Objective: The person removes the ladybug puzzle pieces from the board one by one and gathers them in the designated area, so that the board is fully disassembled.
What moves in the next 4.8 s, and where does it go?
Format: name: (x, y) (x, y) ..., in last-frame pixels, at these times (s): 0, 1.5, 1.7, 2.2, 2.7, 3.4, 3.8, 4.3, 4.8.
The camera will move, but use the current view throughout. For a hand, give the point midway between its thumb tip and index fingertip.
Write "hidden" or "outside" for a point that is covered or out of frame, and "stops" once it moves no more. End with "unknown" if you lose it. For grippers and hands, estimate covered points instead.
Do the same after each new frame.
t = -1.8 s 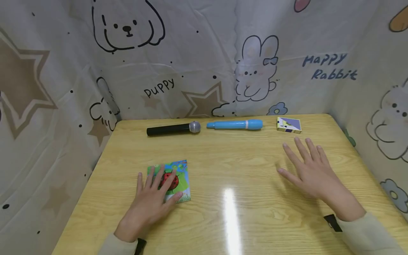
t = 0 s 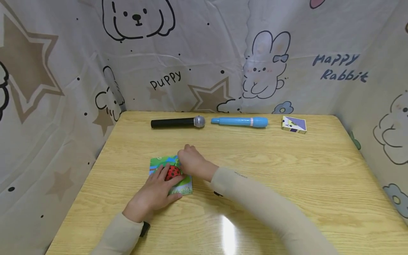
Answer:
blue and green corner puzzle piece: hidden (183, 160) (183, 160) (188, 160) (232, 152) (275, 154) stops
right hand: (183, 163) (182, 160) (182, 161) (190, 157) (231, 150) (271, 152) (270, 151) (265, 148) (223, 140)

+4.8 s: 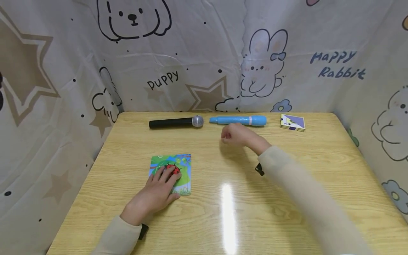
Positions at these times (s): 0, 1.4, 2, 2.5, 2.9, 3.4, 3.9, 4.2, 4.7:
blue, green and red edge puzzle piece: (171, 159) (168, 160) (169, 161) (166, 161) (168, 161) (170, 162) (198, 153) (220, 151) (244, 151)
right hand: (221, 139) (175, 162) (174, 162) (173, 163) (173, 162) (175, 161) (200, 152) (221, 150) (245, 149)

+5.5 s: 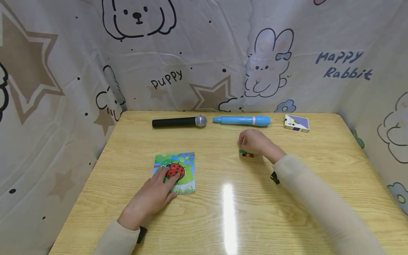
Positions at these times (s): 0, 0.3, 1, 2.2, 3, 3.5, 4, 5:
green corner puzzle piece with blue stripe: (161, 160) (161, 160) (161, 160) (163, 159) (185, 153) (213, 149) (225, 151) (225, 151)
right hand: (238, 145) (223, 142) (172, 160) (168, 158) (184, 149) (212, 147) (223, 149) (201, 153)

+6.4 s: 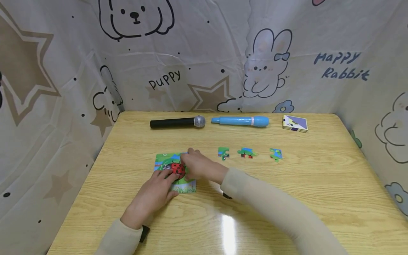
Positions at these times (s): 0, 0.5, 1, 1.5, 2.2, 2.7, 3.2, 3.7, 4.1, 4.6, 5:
red and light green edge puzzle piece: (183, 171) (185, 169) (195, 168) (237, 169) (275, 171) stops
left hand: (179, 183) (179, 183) (179, 182) (178, 183) (170, 175) (161, 170) stops
right hand: (185, 172) (186, 170) (194, 165) (237, 167) (273, 170) (273, 169) (241, 154) (184, 166) (172, 179) (174, 171) (174, 172)

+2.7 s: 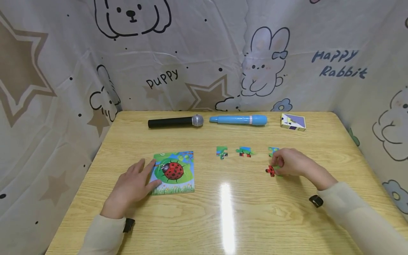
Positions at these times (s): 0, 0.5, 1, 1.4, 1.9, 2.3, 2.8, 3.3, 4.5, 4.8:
red black-spotted puzzle piece: (173, 171) (173, 171) (173, 171) (171, 173) (171, 172) (170, 172) (171, 170) (172, 170) (243, 165) (250, 168)
right hand: (271, 168) (240, 153) (182, 165) (170, 179) (172, 171) (172, 171) (172, 169) (171, 167) (241, 160) (250, 164)

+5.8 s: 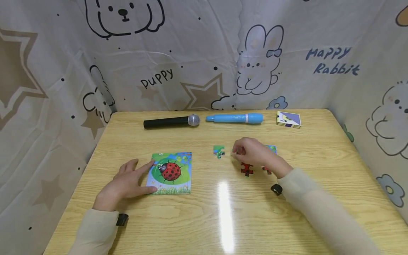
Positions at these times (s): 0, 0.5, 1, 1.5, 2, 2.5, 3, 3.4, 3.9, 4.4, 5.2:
green edge puzzle piece with ladybug head: (157, 172) (157, 172) (156, 173) (156, 172) (156, 171) (156, 170) (158, 169) (182, 160) (219, 166) (223, 168) hidden
left hand: (157, 173) (156, 173) (157, 173) (156, 173) (156, 171) (156, 171) (156, 171) (156, 171) (157, 172) (159, 169) (173, 194)
right hand: (232, 155) (173, 177) (158, 179) (156, 172) (159, 172) (159, 171) (162, 166) (185, 158) (218, 163) (223, 165) (191, 168)

